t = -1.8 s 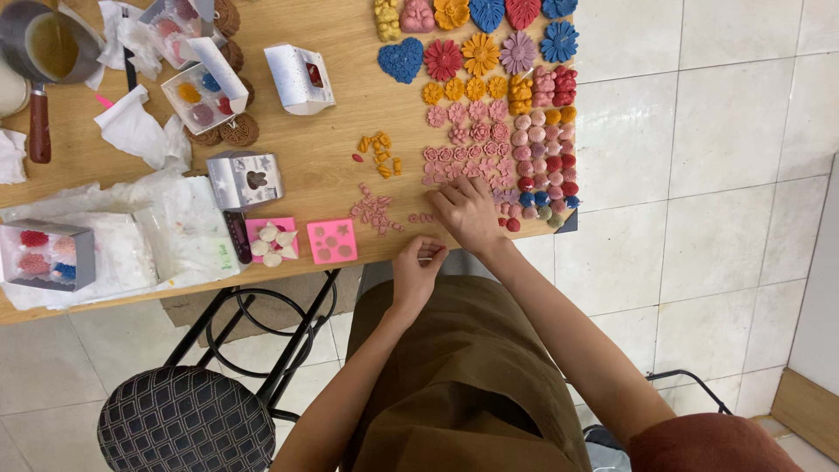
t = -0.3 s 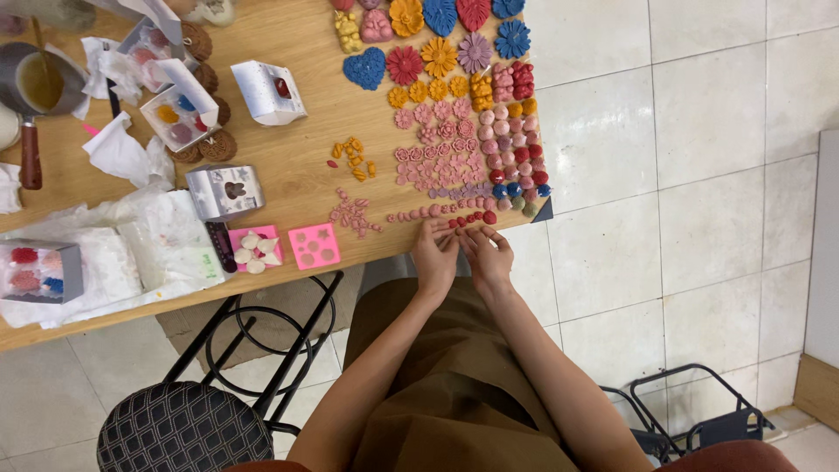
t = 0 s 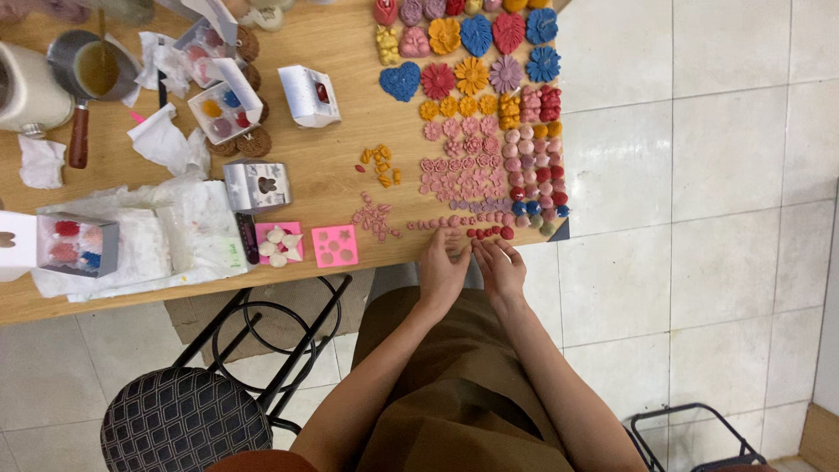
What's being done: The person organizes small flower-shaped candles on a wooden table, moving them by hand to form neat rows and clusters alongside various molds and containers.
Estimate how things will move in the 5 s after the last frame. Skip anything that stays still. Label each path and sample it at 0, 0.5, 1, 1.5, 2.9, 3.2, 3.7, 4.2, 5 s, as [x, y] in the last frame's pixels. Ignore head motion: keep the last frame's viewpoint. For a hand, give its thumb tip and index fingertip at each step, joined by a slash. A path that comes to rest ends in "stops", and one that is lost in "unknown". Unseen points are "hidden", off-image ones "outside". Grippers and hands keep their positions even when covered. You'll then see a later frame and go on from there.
small red candle: [359, 168] [359, 162] [414, 200] [464, 234] stops
bunch of small yellow candles: [376, 155] [376, 155] [376, 155] [376, 155] [376, 155] [376, 155] [376, 155] [368, 163] [396, 129]
left hand: [466, 242]/[457, 231] [361, 172]/[356, 160] [382, 189]/[376, 187] [462, 235]/[458, 238] [389, 292]/[382, 286] [402, 289]/[393, 280] [379, 198]/[369, 184] [367, 173]/[361, 153] [390, 139]/[387, 116]
right hand: [492, 243]/[496, 240] [492, 261]/[496, 258] [495, 263]/[496, 258] [493, 265]/[491, 261] [399, 183]/[396, 167] [403, 178]/[403, 163] [416, 124]/[413, 110] [383, 165]/[377, 152] [403, 131]/[399, 109]

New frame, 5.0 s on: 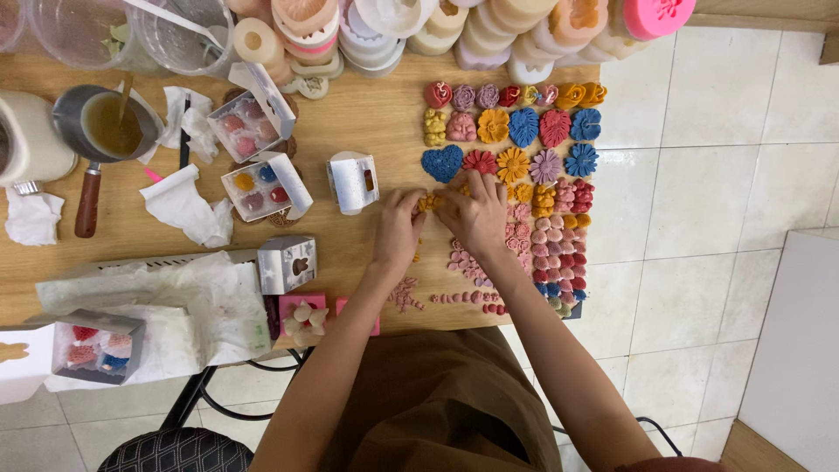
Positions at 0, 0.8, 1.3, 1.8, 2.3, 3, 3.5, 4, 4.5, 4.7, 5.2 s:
bunch of small yellow candles: hidden [410, 252] [402, 206] [404, 195] [416, 190] stops
bunch of tiny pink flower candles: [402, 290] [402, 290] [402, 290] [402, 290] [402, 290] [399, 288] [401, 261] [404, 253] [416, 223] stops
left hand: [423, 213]/[421, 189] [412, 263]/[401, 237] [401, 217]/[399, 195] [399, 206]/[398, 184] [389, 231]/[389, 209] [396, 288]/[389, 266] [406, 261]/[394, 244] [408, 259]/[402, 239] [420, 226]/[412, 209] [420, 224]/[411, 209] [415, 234]/[411, 211]
right hand: [440, 210]/[439, 190] [421, 251]/[417, 232] [413, 211]/[423, 201] [414, 207]/[416, 193] [415, 281]/[417, 258] [412, 293]/[406, 271] [420, 267]/[426, 245] [424, 259]/[428, 240] [433, 236]/[437, 224] [433, 238]/[435, 222] [438, 244]/[444, 237]

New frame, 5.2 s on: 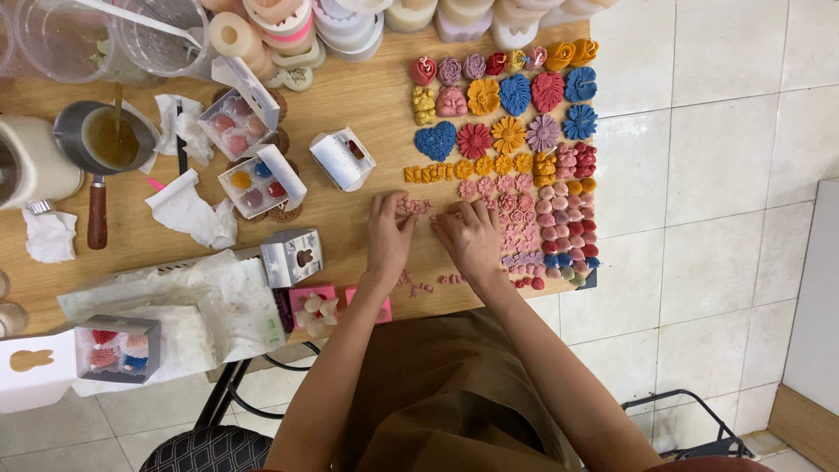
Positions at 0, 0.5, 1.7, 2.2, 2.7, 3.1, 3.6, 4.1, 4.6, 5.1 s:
bunch of tiny pink flower candles: [414, 206] [423, 203] [436, 197] stops
bunch of tiny pink flower candles: [417, 287] [417, 287] [417, 287] [417, 287] [417, 287] [403, 276] [403, 269] [404, 233] [414, 221] [412, 218]
left hand: [412, 217]/[406, 194] [423, 214]/[417, 194] [385, 255]/[374, 243] [386, 267]/[387, 242] [409, 208]/[402, 190] [412, 205]/[406, 184] [396, 303]/[394, 268] [402, 244]/[397, 231] [415, 226]/[409, 209] [417, 228]/[407, 206]
right hand: [435, 224]/[440, 217] [430, 230]/[430, 206] [408, 240]/[414, 203] [417, 268]/[415, 248] [411, 285]/[408, 271] [412, 267]/[415, 254] [411, 268]/[410, 248] [423, 245]/[429, 224] [436, 225]/[437, 216] [425, 224]/[429, 215]

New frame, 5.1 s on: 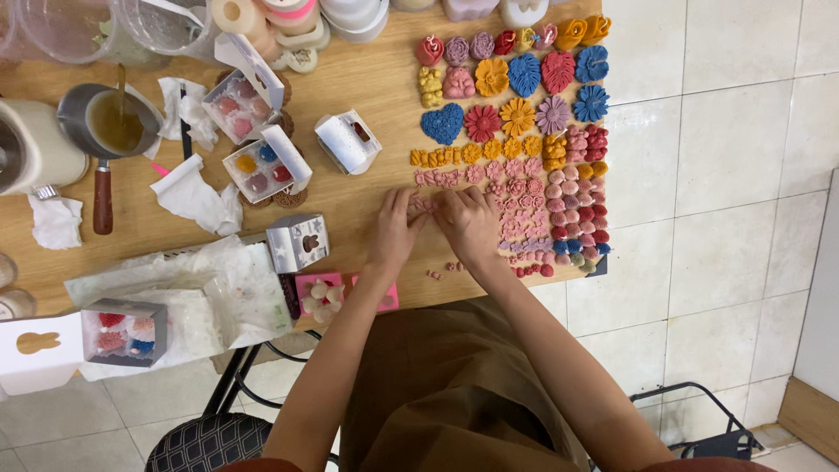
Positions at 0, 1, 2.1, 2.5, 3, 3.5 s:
left hand: [427, 214]/[417, 191] [416, 251]/[406, 233] [441, 224]/[439, 211] [423, 242]/[418, 240] [403, 294]/[398, 292] [383, 312]/[380, 308]
right hand: [435, 209]/[440, 200] [429, 250]/[442, 250] [455, 234]/[452, 218] [461, 249]/[445, 221] [449, 243]/[446, 206] [432, 258]/[427, 211]

